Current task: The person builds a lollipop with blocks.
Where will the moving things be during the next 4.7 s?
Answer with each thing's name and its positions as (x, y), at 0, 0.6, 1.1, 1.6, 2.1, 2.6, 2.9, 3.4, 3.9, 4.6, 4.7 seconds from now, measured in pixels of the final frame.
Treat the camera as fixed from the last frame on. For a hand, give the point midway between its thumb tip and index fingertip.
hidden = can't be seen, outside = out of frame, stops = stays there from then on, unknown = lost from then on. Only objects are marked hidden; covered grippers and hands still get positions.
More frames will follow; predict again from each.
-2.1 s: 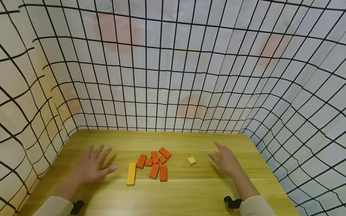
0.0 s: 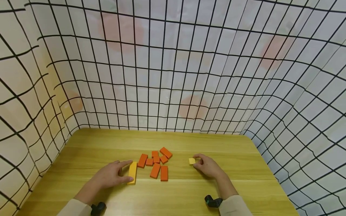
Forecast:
long yellow block: (132, 173) (133, 173) (132, 173) (132, 175) (136, 182) (146, 192) (151, 194) (158, 194) (163, 192) (161, 190) (161, 189)
left hand: (136, 169) (136, 172) (135, 172) (136, 175) (139, 181) (149, 190) (154, 192) (161, 193) (166, 191) (164, 189) (163, 189)

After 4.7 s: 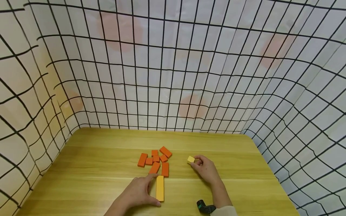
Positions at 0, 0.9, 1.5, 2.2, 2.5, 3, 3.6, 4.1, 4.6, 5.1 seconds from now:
small yellow square block: (191, 159) (160, 169) (161, 171) (161, 174) stops
left hand: (163, 188) (164, 187) (164, 187) (164, 187) (164, 188) (164, 188) (164, 188) (165, 188) (167, 181) (167, 182)
right hand: (194, 161) (163, 170) (164, 171) (165, 172) (165, 172) (165, 172) (165, 172) (165, 172) (173, 164) (173, 165)

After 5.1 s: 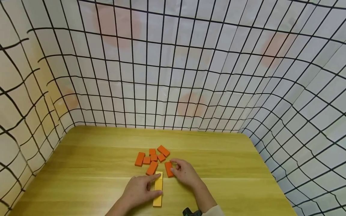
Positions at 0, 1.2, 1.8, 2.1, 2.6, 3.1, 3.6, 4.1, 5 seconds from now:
orange rectangular block: (152, 168) (152, 168) (151, 169) (151, 169) (154, 170) (158, 170) stops
right hand: (172, 165) (169, 165) (156, 165) (156, 166) (160, 166) (163, 167) stops

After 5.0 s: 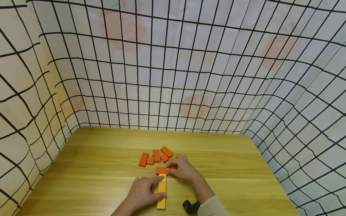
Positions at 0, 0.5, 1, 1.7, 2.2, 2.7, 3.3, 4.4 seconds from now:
right hand: (168, 169) (169, 168) (169, 163) (167, 158) (168, 159) (169, 160) stops

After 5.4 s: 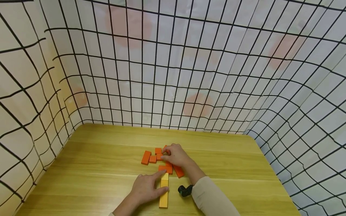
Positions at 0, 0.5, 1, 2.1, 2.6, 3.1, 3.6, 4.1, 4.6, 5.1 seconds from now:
right hand: (164, 155) (165, 157) (166, 159) (165, 161) (169, 160) (169, 161) (169, 160) (168, 159) (173, 156) (180, 164)

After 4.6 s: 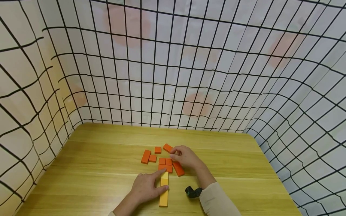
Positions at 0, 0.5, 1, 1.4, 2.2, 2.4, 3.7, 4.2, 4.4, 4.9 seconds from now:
orange rectangular block: (178, 169) (178, 169) (179, 169) (179, 168) (178, 163) (177, 161) stops
right hand: (172, 155) (180, 163) (180, 168) (180, 168) (179, 163) (179, 160) (178, 156) stops

